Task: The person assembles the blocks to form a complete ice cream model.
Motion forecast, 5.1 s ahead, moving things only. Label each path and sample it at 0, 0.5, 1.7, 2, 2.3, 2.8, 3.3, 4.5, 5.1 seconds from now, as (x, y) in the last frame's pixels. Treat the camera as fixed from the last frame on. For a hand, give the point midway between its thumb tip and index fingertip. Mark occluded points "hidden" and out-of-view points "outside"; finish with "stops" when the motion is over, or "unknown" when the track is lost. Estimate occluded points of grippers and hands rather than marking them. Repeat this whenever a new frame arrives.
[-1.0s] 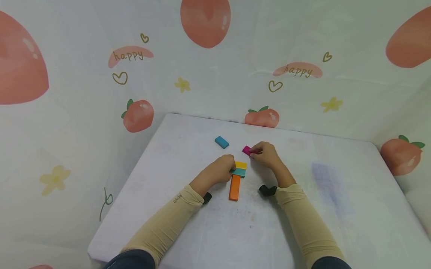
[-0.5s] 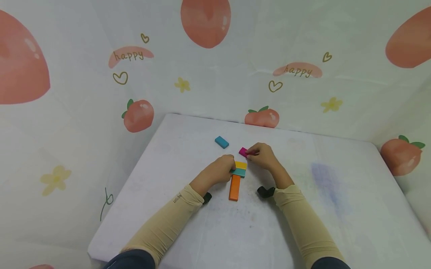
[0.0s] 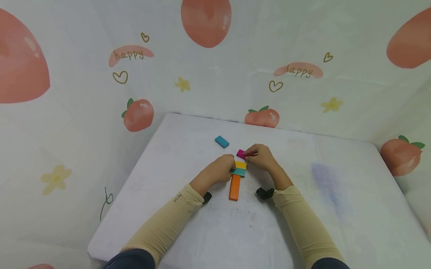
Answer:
blue block: (222, 142) (222, 142) (222, 142) (222, 142) (222, 142) (222, 142) (223, 143) (225, 144) (229, 147)
left hand: (231, 172) (231, 172) (231, 173) (232, 172) (232, 172) (232, 165) (223, 144) (221, 143) (224, 146)
right hand: (243, 156) (240, 158) (238, 168) stops

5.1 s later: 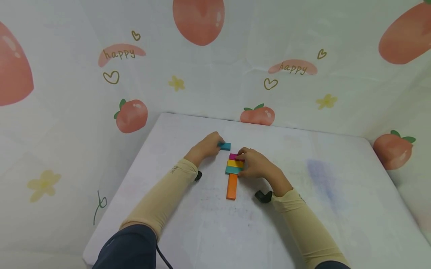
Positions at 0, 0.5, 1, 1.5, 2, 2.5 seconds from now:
blue block: (225, 146) (229, 148) (233, 150) stops
left hand: (220, 145) (224, 149) (228, 150) (232, 151) stops

